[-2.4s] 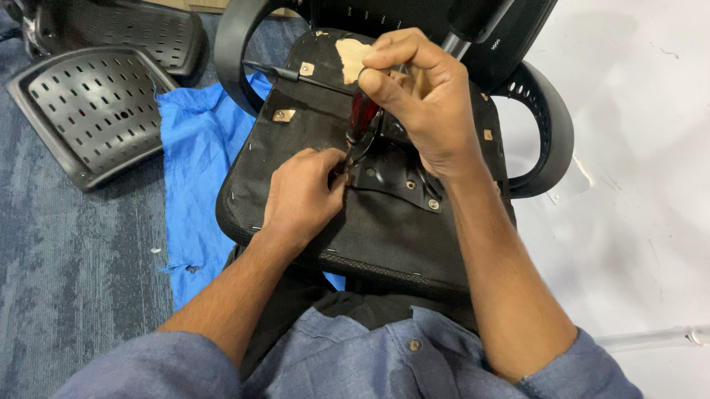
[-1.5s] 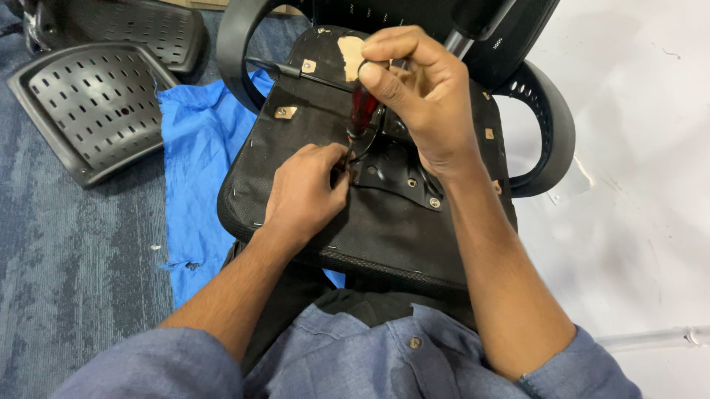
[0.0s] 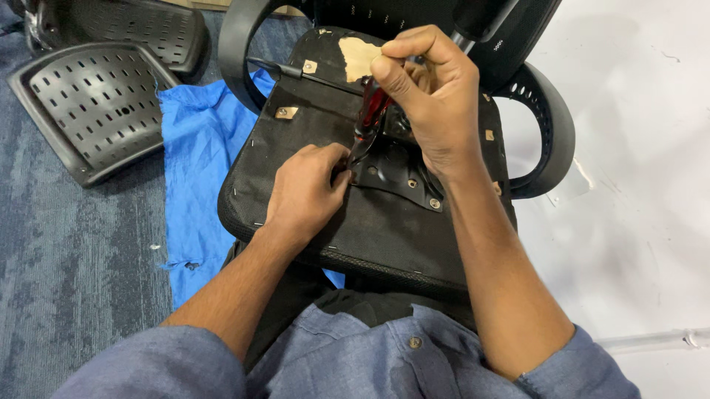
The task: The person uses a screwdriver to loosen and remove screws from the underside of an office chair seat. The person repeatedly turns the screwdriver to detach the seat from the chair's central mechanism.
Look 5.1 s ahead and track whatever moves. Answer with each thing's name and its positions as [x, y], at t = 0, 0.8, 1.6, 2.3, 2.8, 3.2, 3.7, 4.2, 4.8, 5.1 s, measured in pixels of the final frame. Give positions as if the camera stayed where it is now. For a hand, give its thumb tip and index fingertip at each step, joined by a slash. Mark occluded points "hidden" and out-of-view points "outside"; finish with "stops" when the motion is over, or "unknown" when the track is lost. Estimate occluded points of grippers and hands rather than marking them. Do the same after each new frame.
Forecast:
right hand: [376, 64]/[381, 54] [386, 65]/[376, 59] [385, 54]/[381, 41] [373, 74]/[375, 58] [372, 60]/[378, 46] [369, 56]/[367, 51] [366, 60]/[371, 53] [368, 55]/[370, 48] [398, 56]/[382, 51] [375, 52]/[375, 50]

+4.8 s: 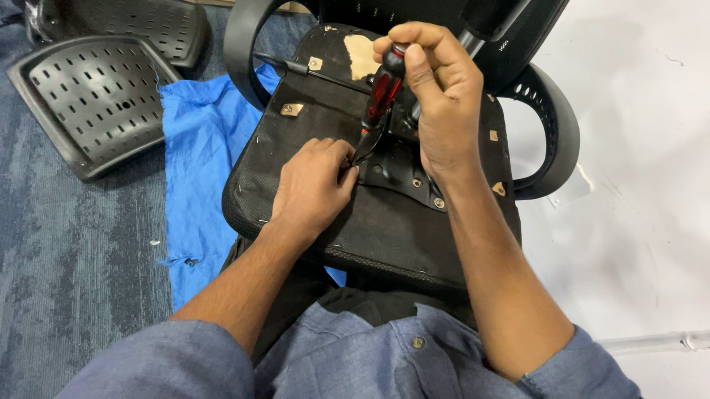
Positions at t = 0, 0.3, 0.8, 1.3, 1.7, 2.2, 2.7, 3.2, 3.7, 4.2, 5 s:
right hand: [412, 53]/[396, 48] [389, 49]/[387, 47] [389, 51]/[384, 47] [390, 52]/[385, 40] [385, 53]/[388, 43] [381, 54]/[384, 44] [373, 51]/[378, 36] [376, 53]/[386, 43] [377, 52]/[384, 44] [376, 52]/[381, 38] [380, 58]/[384, 44]

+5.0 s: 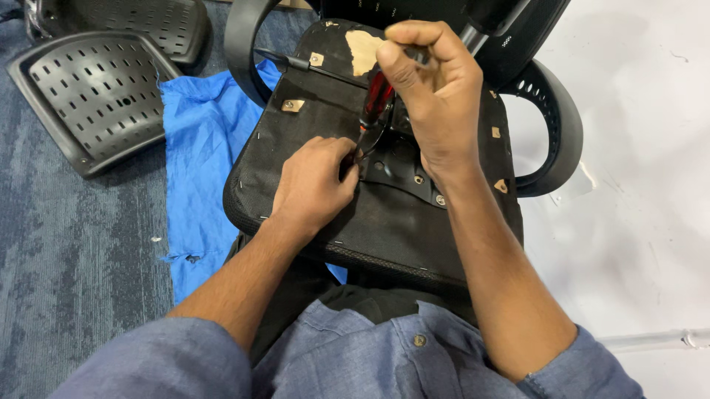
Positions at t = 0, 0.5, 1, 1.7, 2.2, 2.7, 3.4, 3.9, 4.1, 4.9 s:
right hand: [383, 53]/[387, 38] [377, 61]/[384, 46] [381, 49]/[383, 42] [399, 49]/[387, 44] [404, 46]/[392, 39] [394, 52]/[385, 47] [383, 44]/[385, 34] [375, 47]/[375, 38] [385, 46]/[379, 46] [388, 37]/[384, 28]

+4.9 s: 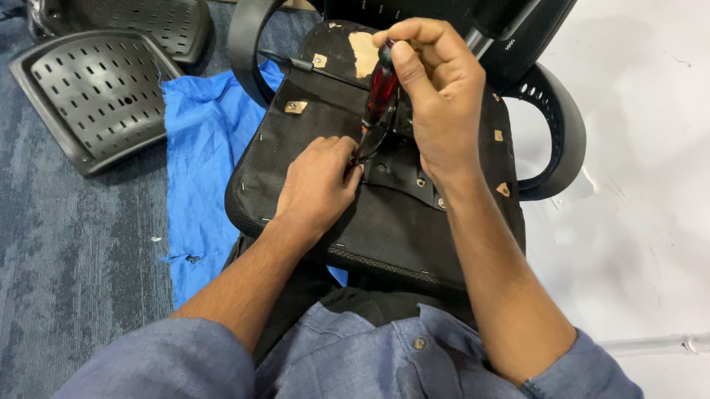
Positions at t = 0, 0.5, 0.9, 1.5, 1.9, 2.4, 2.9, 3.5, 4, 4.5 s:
red and black handled screwdriver: [378, 98] [381, 100] [378, 101] [375, 103] [378, 104] [376, 103] [375, 103] [375, 102] [367, 107] [376, 98]
right hand: [393, 43]/[390, 34] [402, 43]/[396, 42] [389, 49]/[392, 44] [393, 55]/[388, 47] [381, 50]/[388, 38] [376, 49]/[379, 38] [381, 54]/[381, 42] [392, 50]/[389, 32] [378, 56]/[369, 47] [396, 52]/[390, 37]

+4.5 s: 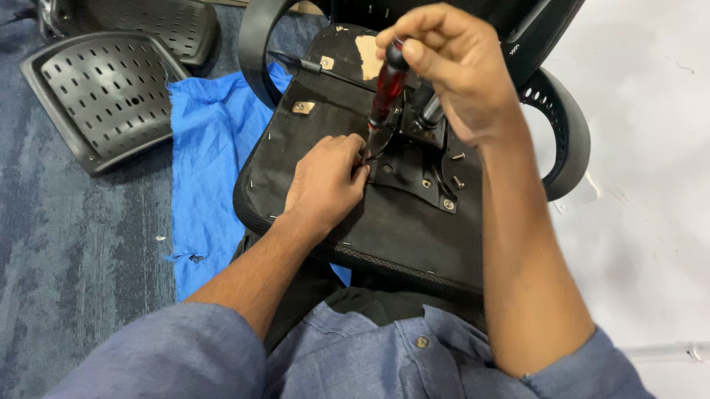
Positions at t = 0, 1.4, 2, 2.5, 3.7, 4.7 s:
red and black handled screwdriver: [385, 96] [398, 100] [399, 105] [395, 104] stops
right hand: [405, 50]/[400, 35] [415, 44]/[416, 47] [411, 55]/[420, 48] [406, 51]/[410, 44] [409, 62]/[409, 56] [404, 58]/[403, 60]

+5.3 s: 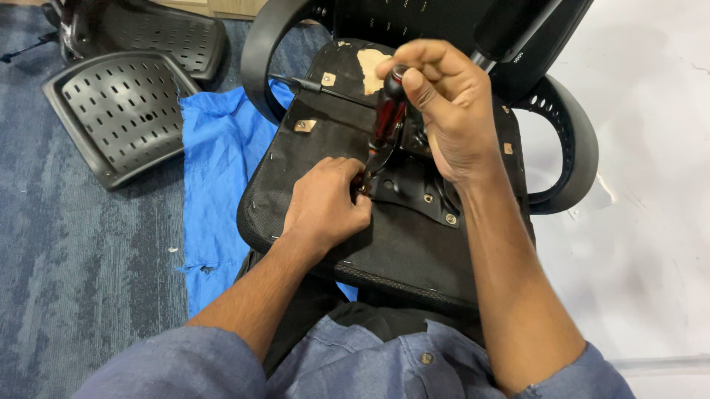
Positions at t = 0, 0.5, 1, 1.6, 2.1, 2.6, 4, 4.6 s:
right hand: [407, 76]/[401, 60] [408, 81]/[396, 73] [412, 76]/[400, 74] [399, 83]/[400, 72] [401, 78]/[397, 72] [403, 79]/[399, 73] [403, 86]/[401, 78] [400, 72]/[403, 68]

